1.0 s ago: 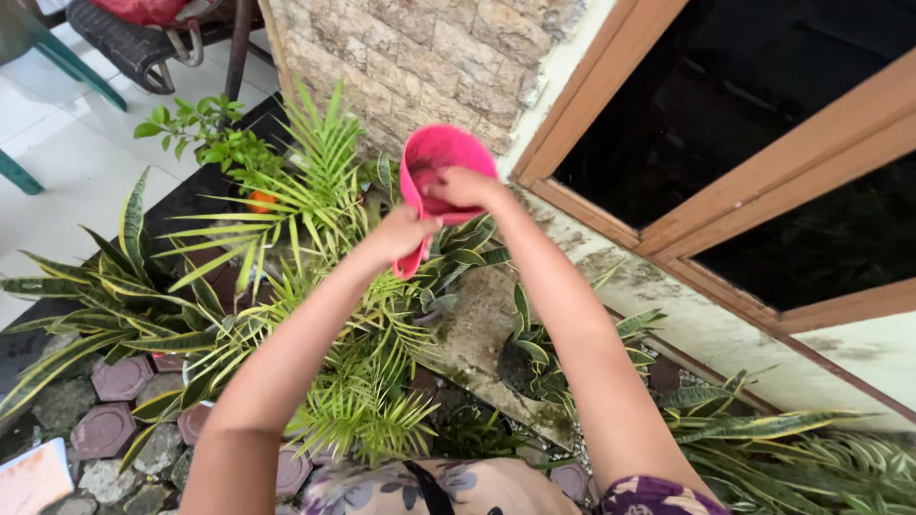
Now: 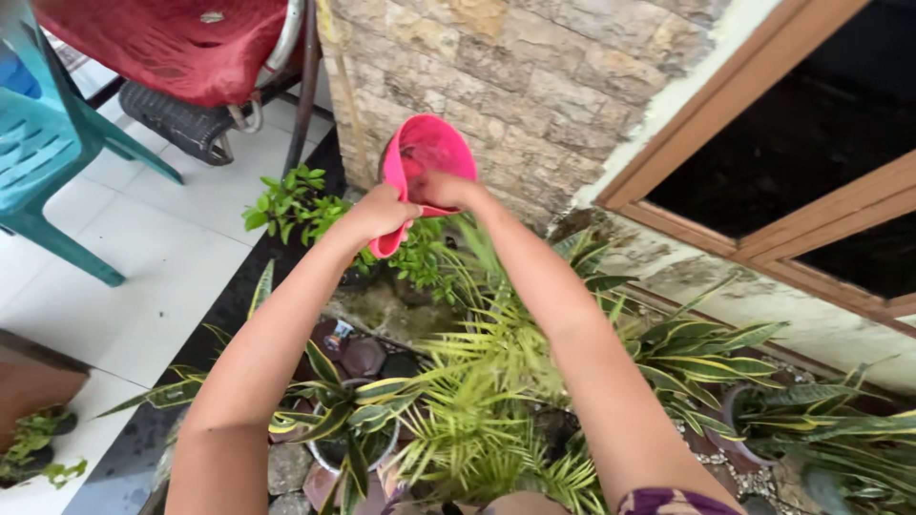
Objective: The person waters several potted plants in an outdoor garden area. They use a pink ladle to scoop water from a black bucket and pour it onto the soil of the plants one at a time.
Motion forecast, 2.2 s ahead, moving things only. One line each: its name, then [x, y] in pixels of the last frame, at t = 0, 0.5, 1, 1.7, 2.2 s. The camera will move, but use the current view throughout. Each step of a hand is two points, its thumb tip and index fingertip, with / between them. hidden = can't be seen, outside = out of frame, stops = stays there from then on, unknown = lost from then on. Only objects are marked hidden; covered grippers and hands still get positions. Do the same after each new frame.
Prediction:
pink plastic ladle: [426, 170] [309, 171] [336, 230] [393, 305] [395, 320]
left hand: [420, 209]/[411, 218] [313, 211]/[308, 220] [341, 258]/[338, 264] [391, 334]/[390, 340] [396, 353]/[397, 360]
right hand: [413, 194]/[413, 195] [316, 197]/[312, 194] [382, 192]/[378, 195] [422, 221]/[414, 221] [382, 295]/[377, 295]

